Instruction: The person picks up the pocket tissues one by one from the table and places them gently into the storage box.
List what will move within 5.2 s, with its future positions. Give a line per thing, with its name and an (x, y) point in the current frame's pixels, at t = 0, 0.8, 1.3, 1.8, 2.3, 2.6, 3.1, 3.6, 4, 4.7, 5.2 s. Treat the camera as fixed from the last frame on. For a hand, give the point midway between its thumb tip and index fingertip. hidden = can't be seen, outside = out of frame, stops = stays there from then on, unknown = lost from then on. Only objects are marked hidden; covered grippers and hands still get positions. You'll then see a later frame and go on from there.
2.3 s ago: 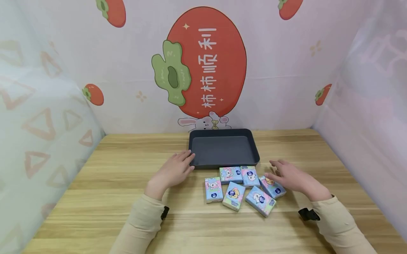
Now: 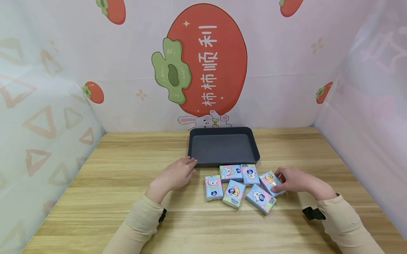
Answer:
blue pocket tissue pack with yellow cartoon: (272, 183) (272, 183) (274, 181) (276, 176) (277, 169) (276, 165) (273, 159) (268, 153) (263, 150) (250, 144) (242, 140)
right hand: (272, 186) (273, 187) (276, 186) (278, 177) (280, 169) (280, 164) (276, 159) (271, 153) (267, 148) (253, 142) (244, 139)

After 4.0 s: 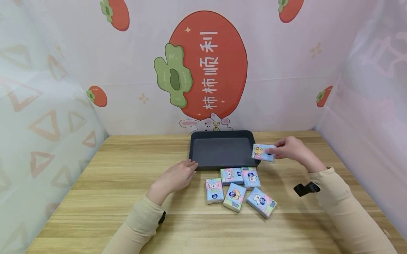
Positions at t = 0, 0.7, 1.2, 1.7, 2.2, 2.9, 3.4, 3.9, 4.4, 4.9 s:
blue pocket tissue pack with yellow cartoon: (263, 152) (251, 147) (243, 143) (238, 140) (233, 139) (227, 138) (222, 138) (217, 139) (213, 140) (210, 140)
right hand: (268, 151) (254, 145) (245, 142) (240, 139) (235, 137) (228, 137) (223, 136) (218, 136) (215, 135) (213, 136)

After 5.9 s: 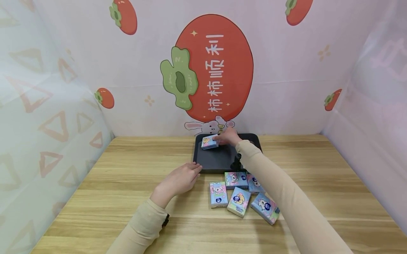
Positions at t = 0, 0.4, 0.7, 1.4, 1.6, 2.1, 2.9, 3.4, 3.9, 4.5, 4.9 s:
right hand: (215, 136) (214, 136) (213, 137) (212, 139) (212, 139) (211, 141) (210, 142) (210, 143) (210, 143) (211, 142) (215, 140)

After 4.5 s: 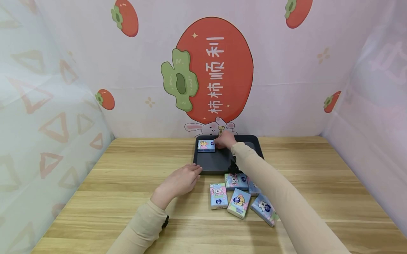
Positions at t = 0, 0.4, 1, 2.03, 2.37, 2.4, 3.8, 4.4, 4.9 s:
right hand: (212, 143) (215, 141) (219, 141) (225, 147) (229, 154) (230, 154) (255, 176) (258, 186) (257, 188)

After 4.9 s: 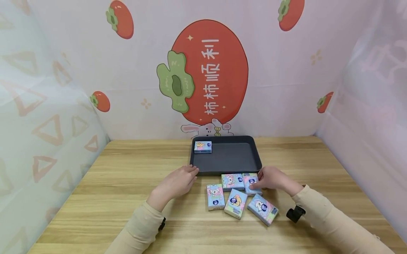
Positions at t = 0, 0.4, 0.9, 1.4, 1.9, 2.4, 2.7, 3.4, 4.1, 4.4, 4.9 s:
blue pocket tissue pack with white cartoon: (252, 184) (252, 184) (252, 184) (254, 183) (256, 182) (257, 180) (257, 176) (252, 168) (248, 160) (245, 157) (240, 153)
right hand: (254, 188) (254, 188) (254, 188) (256, 189) (259, 186) (258, 180) (257, 176) (253, 166) (249, 157) (246, 153) (242, 150)

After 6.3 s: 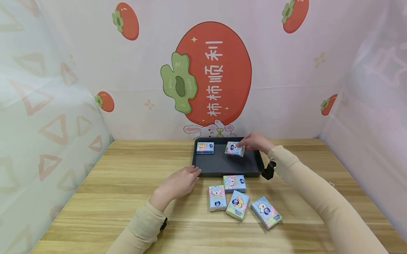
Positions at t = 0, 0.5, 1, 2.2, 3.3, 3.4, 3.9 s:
blue pocket tissue pack with white cartoon: (235, 149) (230, 149) (227, 148) (223, 147) stops
right hand: (235, 146) (231, 145) (227, 144) stops

